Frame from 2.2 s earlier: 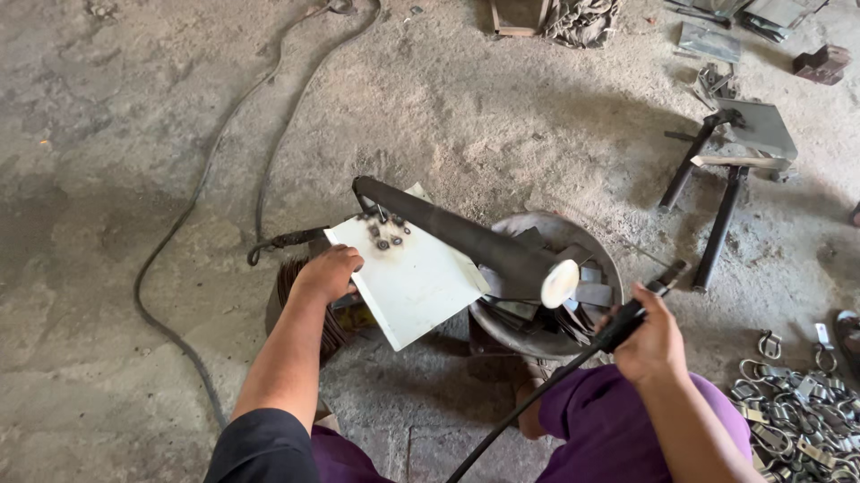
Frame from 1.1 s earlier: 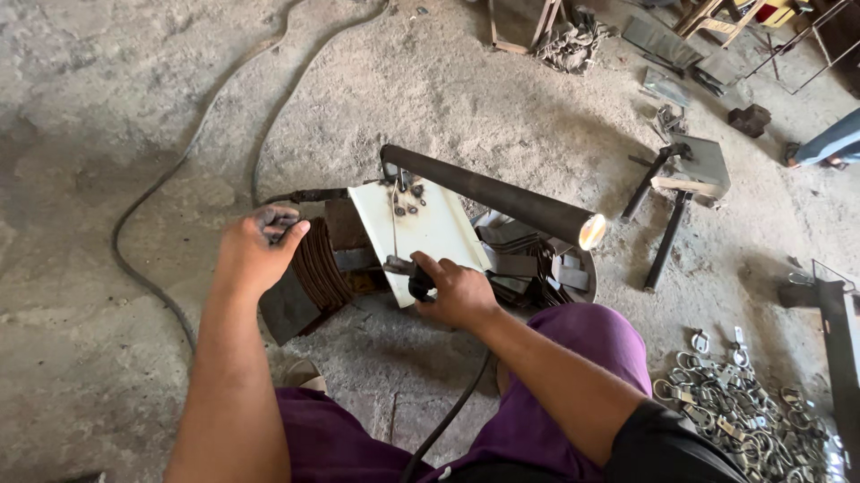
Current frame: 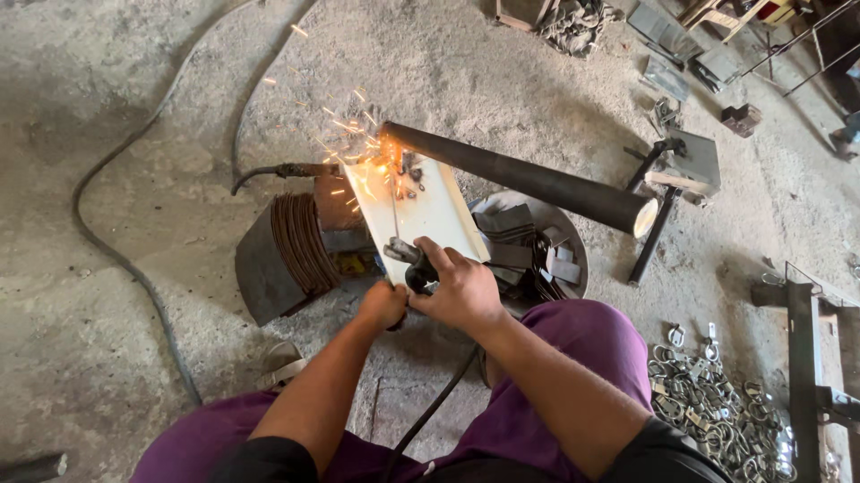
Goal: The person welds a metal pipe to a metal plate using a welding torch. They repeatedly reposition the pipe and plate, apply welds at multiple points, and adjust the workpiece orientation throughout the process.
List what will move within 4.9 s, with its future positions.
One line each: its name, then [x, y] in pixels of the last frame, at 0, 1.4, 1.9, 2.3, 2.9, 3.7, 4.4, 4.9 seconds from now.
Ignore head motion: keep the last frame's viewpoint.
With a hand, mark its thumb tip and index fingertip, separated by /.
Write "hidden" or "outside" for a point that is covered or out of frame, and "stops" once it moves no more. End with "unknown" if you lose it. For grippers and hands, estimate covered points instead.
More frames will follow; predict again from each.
black welding electrode holder with cable: [417, 266] [418, 291] [459, 252] [419, 277] [414, 274] stops
left hand: [400, 286]/[399, 299] [411, 290]/[411, 306] [405, 284]/[398, 291] [401, 282]/[398, 278] [403, 282]/[395, 279] [409, 311]/[393, 300] [395, 310]/[389, 302] [379, 320]/[371, 313]
right hand: [407, 292]/[419, 238] [422, 308]/[412, 261] [427, 273]/[465, 232] [420, 299]/[412, 251] [426, 297]/[413, 254] [417, 298]/[413, 248] [413, 297]/[413, 247] [420, 295]/[413, 247]

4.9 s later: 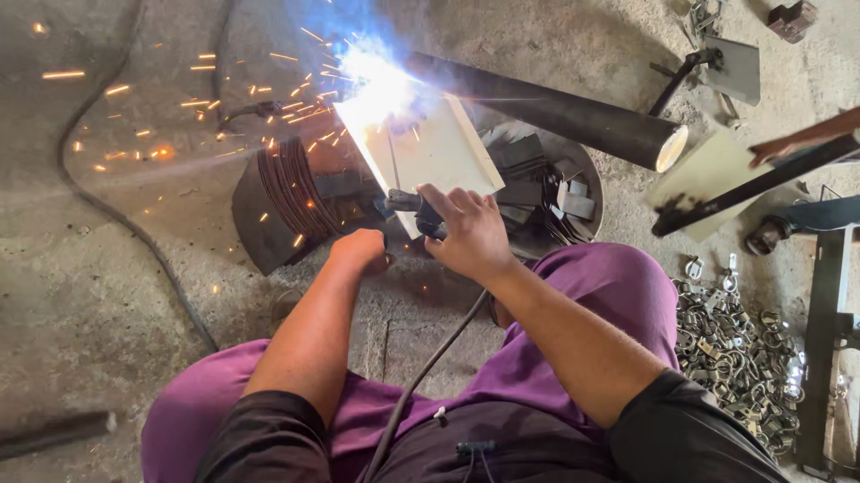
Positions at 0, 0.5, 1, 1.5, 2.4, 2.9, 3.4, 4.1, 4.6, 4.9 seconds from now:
dark metal pipe with attached white plate: [450, 118] [451, 115] [451, 112] [448, 110] [444, 107] [441, 108] [438, 111] [416, 138] [362, 138] [362, 138]
black welding electrode holder with cable: [425, 213] [425, 214] [421, 219] [420, 216] [419, 215] [417, 215] [415, 215] [538, 188] [497, 185] [470, 166]
left hand: [387, 264]/[378, 256] [384, 264]/[375, 257] [383, 261]/[374, 253] [373, 262]/[371, 256] [371, 263]/[366, 256] [372, 263]/[362, 256] [360, 268]/[358, 263] [372, 234]/[362, 236] [264, 163]/[239, 165] [280, 172]/[253, 149]
right hand: [429, 241]/[420, 187] [428, 239]/[420, 190] [430, 245]/[416, 194] [429, 243]/[415, 189] [427, 242]/[414, 187] [425, 243]/[412, 189] [426, 241]/[414, 190] [541, 168]/[553, 157] [488, 170]/[501, 160] [451, 167]/[465, 155]

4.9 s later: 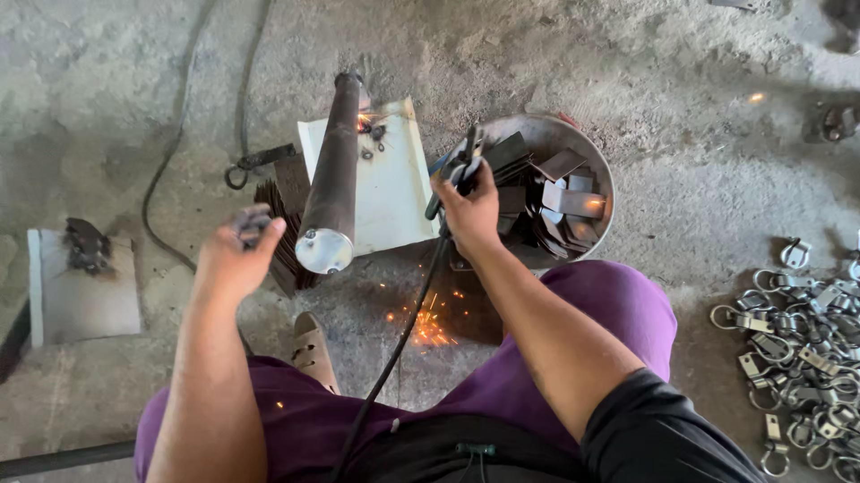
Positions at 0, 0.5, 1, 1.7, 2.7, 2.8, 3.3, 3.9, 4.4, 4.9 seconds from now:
dark metal pipe with attached white plate: [352, 168] [345, 168] [346, 174] [345, 167] [336, 164] [334, 165] [334, 164] [331, 164] [331, 162] [337, 160]
black welding electrode holder with cable: [461, 172] [455, 177] [454, 183] [448, 185] [442, 187] stops
left hand: [279, 224]/[263, 209] [333, 250]/[324, 232] [343, 243]/[334, 220] [333, 250]/[319, 230] [336, 240]/[321, 214] [333, 242]/[318, 223] [350, 238]/[333, 222] [358, 231]/[339, 211] [357, 228]/[338, 209] [350, 211]/[331, 184]
right hand: [438, 179]/[454, 162] [429, 185]/[448, 168] [429, 191]/[451, 172] [423, 197]/[453, 173] [418, 199]/[442, 176] [416, 198]/[440, 176] [416, 199]/[437, 178] [409, 201]/[432, 181] [407, 203]/[433, 181] [411, 203]/[441, 173]

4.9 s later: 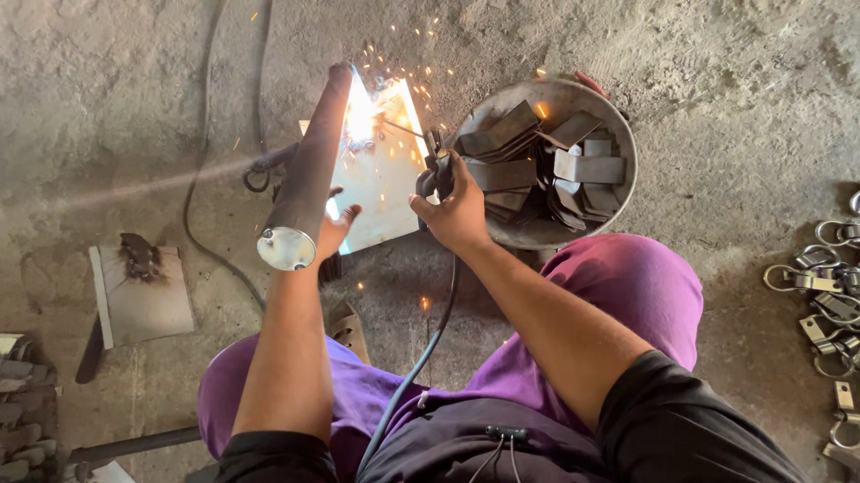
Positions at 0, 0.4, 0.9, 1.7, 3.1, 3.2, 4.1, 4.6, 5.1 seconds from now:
dark metal pipe with attached white plate: [336, 158] [327, 162] [318, 113] [237, 185] [248, 177] [247, 176] [258, 176] stops
black welding electrode holder with cable: [437, 174] [495, 129] [555, 95] [413, 166] [422, 163] stops
left hand: [357, 209]/[335, 184] [307, 182]/[284, 118] outside [133, 226]/[118, 230] [187, 209]/[162, 202] [186, 211]/[161, 202] [197, 213]/[174, 203] stops
right hand: [412, 195]/[441, 157] [487, 118]/[506, 105] [553, 71]/[556, 76] [393, 209]/[425, 129] [402, 196]/[439, 127] stops

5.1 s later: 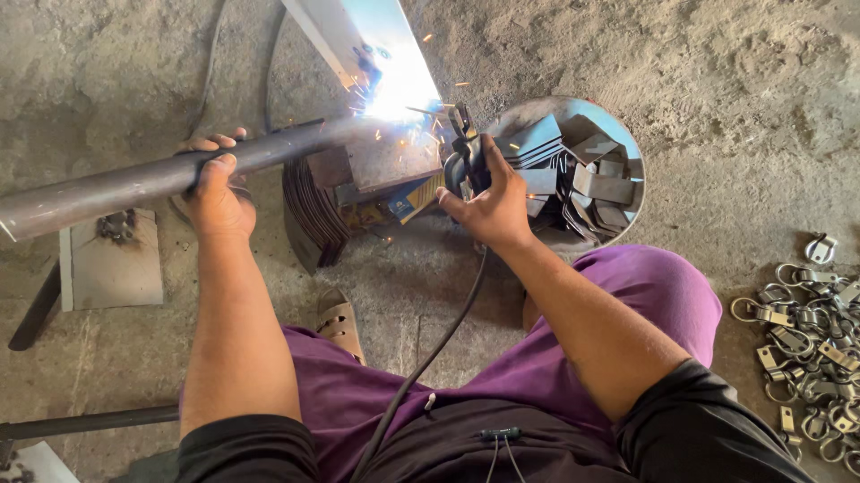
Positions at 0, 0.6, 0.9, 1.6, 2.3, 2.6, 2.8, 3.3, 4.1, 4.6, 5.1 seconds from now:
dark metal pipe with attached white plate: [296, 141] [295, 145] [296, 148] [293, 142] [410, 169] [414, 166] [422, 156] stops
black welding electrode holder with cable: [466, 160] [471, 153] [467, 158] [469, 151] [484, 124] [463, 136] [448, 138] [446, 131] [447, 135] [452, 131] [449, 128]
left hand: [227, 163]/[205, 147] [230, 169]/[207, 155] [232, 171]/[210, 156] [230, 164]/[206, 148] [472, 248]/[480, 226] [495, 247]/[504, 238] [504, 259]/[509, 250] [503, 256]/[507, 246] [498, 258]/[501, 247] [497, 253]/[506, 241] [499, 247]/[504, 237]
right hand: [440, 193]/[486, 135] [443, 186]/[490, 126] [440, 190]/[483, 133] [441, 182]/[471, 128] [465, 176]/[497, 96] [454, 181]/[468, 104] [445, 184]/[449, 109] [441, 178]/[449, 107] [440, 179]/[451, 108] [446, 177]/[455, 104] [440, 180]/[455, 107]

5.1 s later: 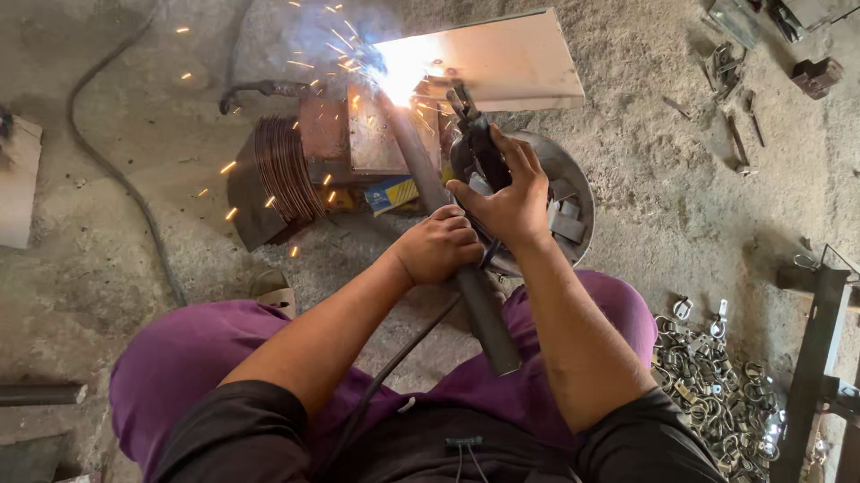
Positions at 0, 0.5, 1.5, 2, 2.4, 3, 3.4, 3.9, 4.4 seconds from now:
dark metal pipe with attached white plate: [418, 161] [393, 135] [400, 114] [397, 118] [394, 112] [391, 110] [385, 108] [384, 104] [384, 99]
black welding electrode holder with cable: [478, 145] [535, 149] [506, 176] [511, 177] [511, 179] [504, 176] [503, 177] [500, 181] [497, 183]
left hand: [467, 262]/[477, 255] [426, 160]/[413, 139] [387, 134]/[377, 107] [377, 131]/[366, 103] [375, 132]/[367, 102] [369, 127]/[357, 102] [364, 124]/[354, 95] [360, 115]/[352, 84] [357, 107]/[350, 80]
right hand: [451, 187]/[491, 130] [505, 177]/[553, 128] [483, 199]/[525, 153] [488, 197]/[529, 155] [485, 197]/[526, 153] [482, 197]/[521, 156] [480, 200]/[520, 158] [479, 200]/[518, 161] [476, 202]/[515, 165]

